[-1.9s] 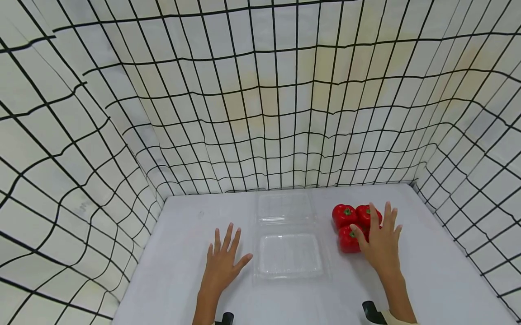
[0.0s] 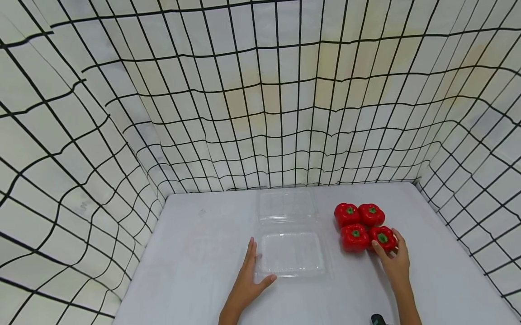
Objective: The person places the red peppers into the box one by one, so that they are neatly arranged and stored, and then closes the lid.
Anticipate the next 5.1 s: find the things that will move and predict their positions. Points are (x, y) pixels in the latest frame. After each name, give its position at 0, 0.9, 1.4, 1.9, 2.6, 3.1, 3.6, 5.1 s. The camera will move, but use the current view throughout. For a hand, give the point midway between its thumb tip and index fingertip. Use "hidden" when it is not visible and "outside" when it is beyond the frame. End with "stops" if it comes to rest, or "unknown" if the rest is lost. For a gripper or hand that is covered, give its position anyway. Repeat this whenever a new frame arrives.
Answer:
red bell pepper: (383, 239) (386, 242) (393, 230) (354, 217) (304, 231) (291, 238) (286, 242) (279, 238)
right hand: (372, 234) (374, 237) (379, 225) (342, 215) (293, 231) (279, 237) (272, 242) (270, 237)

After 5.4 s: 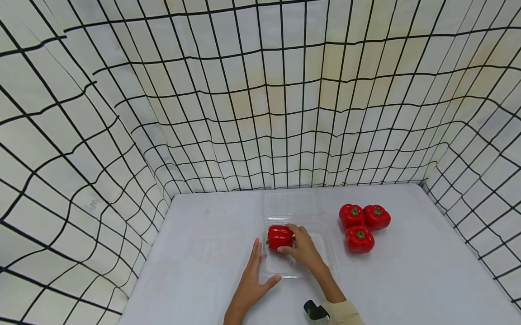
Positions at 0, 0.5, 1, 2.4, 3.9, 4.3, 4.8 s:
right hand: (272, 237) (270, 235) (271, 236) (294, 221) (347, 239) stops

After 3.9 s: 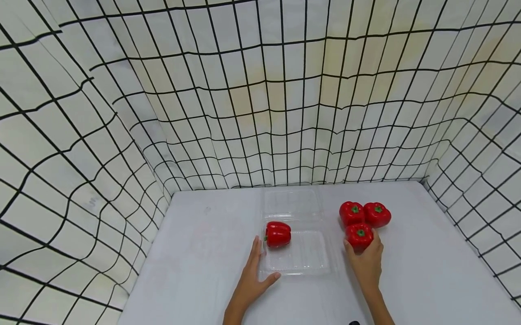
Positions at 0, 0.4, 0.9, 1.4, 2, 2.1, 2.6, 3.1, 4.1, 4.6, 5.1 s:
red bell pepper: (359, 236) (360, 236) (360, 237) (360, 237) (355, 236) (353, 235) (335, 229) (319, 229) (310, 233) stops
right hand: (347, 237) (347, 237) (348, 237) (346, 238) (341, 236) (339, 234) (326, 231) (309, 229) (299, 232) stops

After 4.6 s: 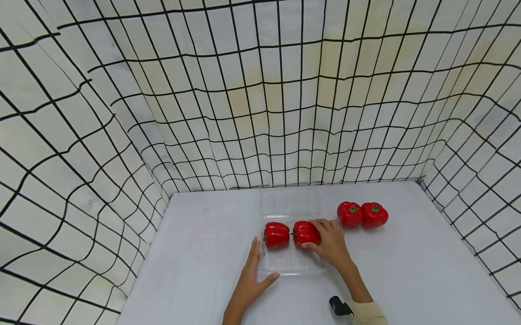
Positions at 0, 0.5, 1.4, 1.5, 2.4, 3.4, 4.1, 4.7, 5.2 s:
right hand: (297, 232) (298, 234) (298, 234) (299, 234) (300, 233) (322, 219) (370, 215) (368, 211) (376, 212)

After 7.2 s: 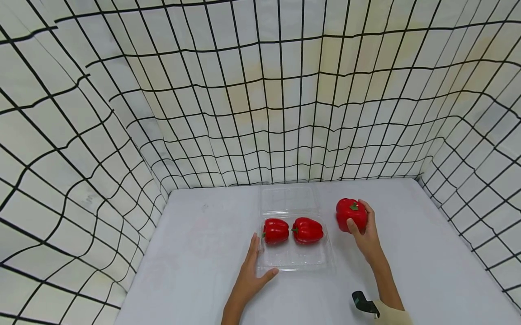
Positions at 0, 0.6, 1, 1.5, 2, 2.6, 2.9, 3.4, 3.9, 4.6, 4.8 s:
red bell pepper: (353, 217) (327, 222) (316, 226) (294, 240) (284, 247) (281, 250) stops
right hand: (341, 211) (319, 217) (310, 223) (287, 238) (274, 245) (271, 248) stops

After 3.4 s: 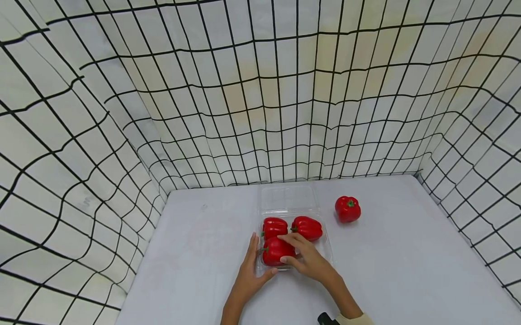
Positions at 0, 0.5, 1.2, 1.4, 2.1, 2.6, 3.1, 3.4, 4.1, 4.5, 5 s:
right hand: (269, 248) (268, 249) (268, 250) (268, 249) (271, 249) (271, 249) (270, 246) (277, 242) (332, 215) (341, 209) (337, 208)

